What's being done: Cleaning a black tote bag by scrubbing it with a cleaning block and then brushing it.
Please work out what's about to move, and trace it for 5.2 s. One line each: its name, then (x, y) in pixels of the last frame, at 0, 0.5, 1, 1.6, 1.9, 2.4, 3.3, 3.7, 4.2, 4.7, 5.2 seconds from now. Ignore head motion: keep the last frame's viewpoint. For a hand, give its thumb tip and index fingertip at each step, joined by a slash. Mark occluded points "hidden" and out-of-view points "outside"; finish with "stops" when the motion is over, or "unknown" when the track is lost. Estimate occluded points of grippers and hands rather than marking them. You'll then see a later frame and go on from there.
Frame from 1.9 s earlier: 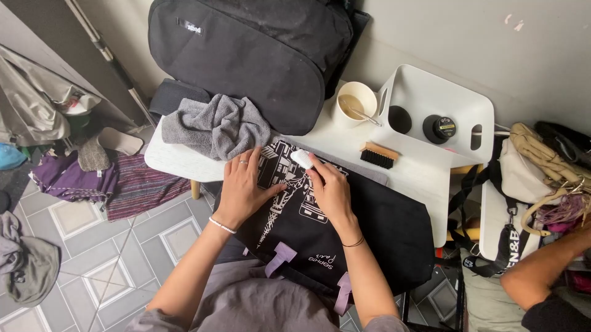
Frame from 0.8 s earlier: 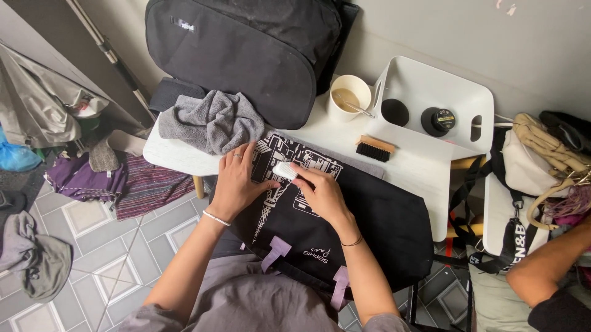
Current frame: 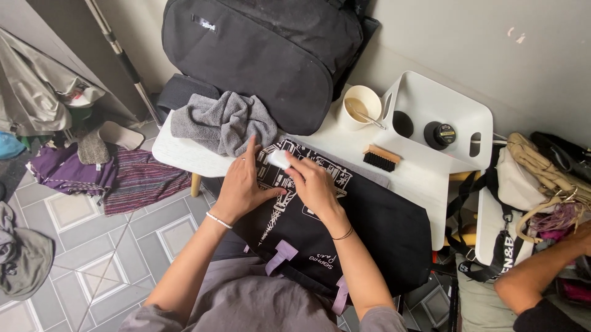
white cleaning block: (278, 160) (292, 164) (318, 174) (316, 179) (319, 175) (331, 190) (347, 182) (329, 189) (336, 194) (354, 191) (366, 194)
left hand: (288, 194)/(252, 136) (287, 194)/(264, 144) (311, 195)/(297, 147) (312, 194)/(299, 144) (310, 193)/(298, 144) (309, 192)/(297, 145) (309, 192)/(305, 148) stops
right hand: (287, 171)/(286, 155) (303, 174)/(299, 157) (322, 185)/(321, 169) (323, 191)/(322, 174) (325, 188)/(327, 170) (336, 202)/(337, 187) (353, 194)/(355, 179) (335, 202)/(335, 185) (342, 207)/(343, 190) (360, 205)/(363, 189) (371, 208)/(374, 192)

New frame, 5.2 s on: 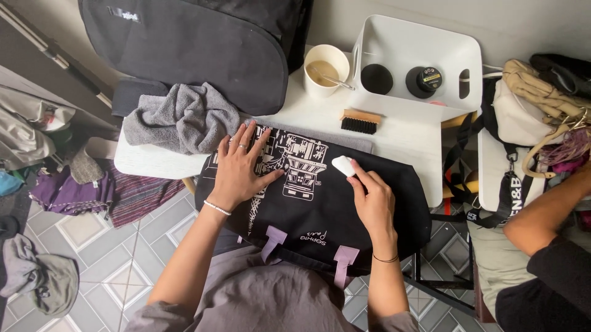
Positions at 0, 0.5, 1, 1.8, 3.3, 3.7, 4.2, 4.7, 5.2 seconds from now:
white cleaning block: (344, 166) (350, 168) (355, 170) (329, 153) (333, 149) (311, 163) (305, 160) (337, 164) (344, 185)
right hand: (351, 179)/(352, 162) (357, 181)/(359, 164) (359, 183)/(364, 166) (335, 166)/(337, 150) (338, 163)/(341, 147) (319, 175)/(318, 158) (311, 172)/(309, 155) (342, 177)/(345, 161) (352, 198)/(351, 181)

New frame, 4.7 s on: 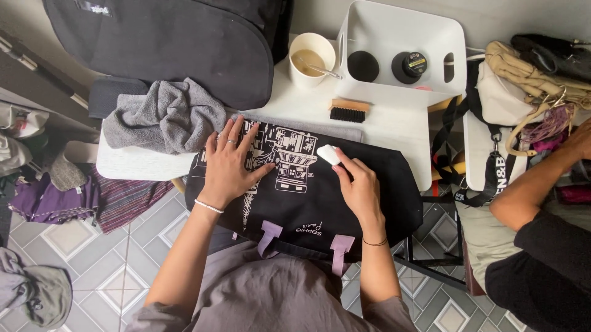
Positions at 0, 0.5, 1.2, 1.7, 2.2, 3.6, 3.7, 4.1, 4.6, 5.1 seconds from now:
white cleaning block: (329, 154) (337, 175) (352, 149) (346, 153) (375, 141) (401, 168) (373, 178) (387, 179) (332, 174) (333, 149)
right hand: (335, 167)/(337, 151) (345, 187)/(344, 170) (356, 166)/(361, 152) (351, 168)/(353, 157) (385, 158)/(374, 154) (411, 181)/(406, 185) (385, 187)/(381, 191) (396, 192)/(390, 196) (345, 182)/(341, 187) (346, 155)/(348, 164)

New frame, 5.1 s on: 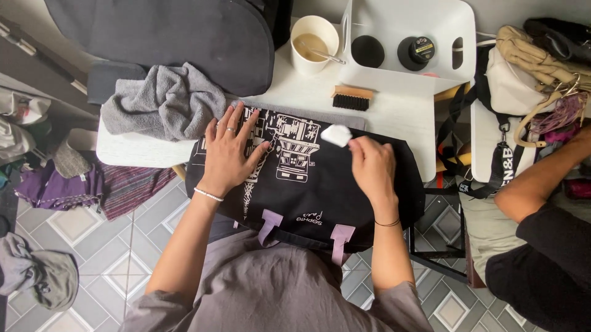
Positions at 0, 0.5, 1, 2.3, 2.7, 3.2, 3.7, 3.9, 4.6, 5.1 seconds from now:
white cleaning block: (336, 136) (287, 138) (269, 144) (288, 136) (288, 131) (295, 144) (273, 135) (281, 146) (265, 149) (235, 135)
left hand: (270, 143)/(258, 112) (284, 161)/(275, 147) (267, 160)/(251, 166) (273, 155)/(293, 144) (276, 154)/(292, 141) (283, 163)/(300, 152) (264, 159)/(281, 142) (270, 165)/(288, 153) (253, 172)/(273, 156) (224, 159)/(244, 141)
right hand: (350, 142)/(352, 151) (312, 159)/(306, 150) (339, 138)/(344, 125) (329, 137)/(335, 123) stops

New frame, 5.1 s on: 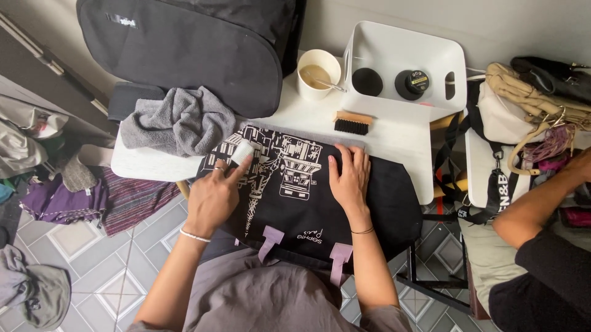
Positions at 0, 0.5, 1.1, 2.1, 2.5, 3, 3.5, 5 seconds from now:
white cleaning block: (243, 153) (261, 173) (240, 160) (224, 162) (267, 164) (287, 166) (295, 157) (281, 163)
left hand: (231, 176)/(250, 160) (246, 196)/(267, 181) (230, 185)/(247, 169) (216, 187)/(234, 165) (258, 194)/(272, 170) (290, 205)/(283, 191) (230, 171)/(223, 157) (236, 167)/(211, 148)
right hand: (330, 157)/(336, 146) (330, 157)/(336, 146) (330, 156)/(335, 146) (330, 156)/(335, 146) (323, 165)/(327, 153) (291, 184)/(296, 164) (303, 171)/(298, 150) (293, 173)/(282, 156)

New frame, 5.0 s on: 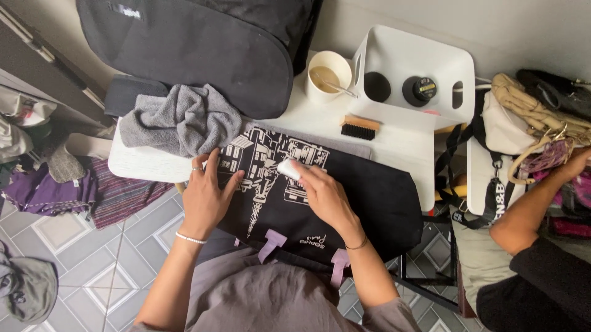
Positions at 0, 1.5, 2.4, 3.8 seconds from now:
white cleaning block: (289, 169) (303, 173) (326, 155) (245, 206)
left hand: (243, 172)/(217, 151) (247, 172)/(220, 154) (242, 169)/(216, 153) (211, 187)/(216, 199)
right hand: (301, 179)/(290, 161) (311, 186)/(304, 167) (333, 171)/(332, 150) (262, 210)/(246, 198)

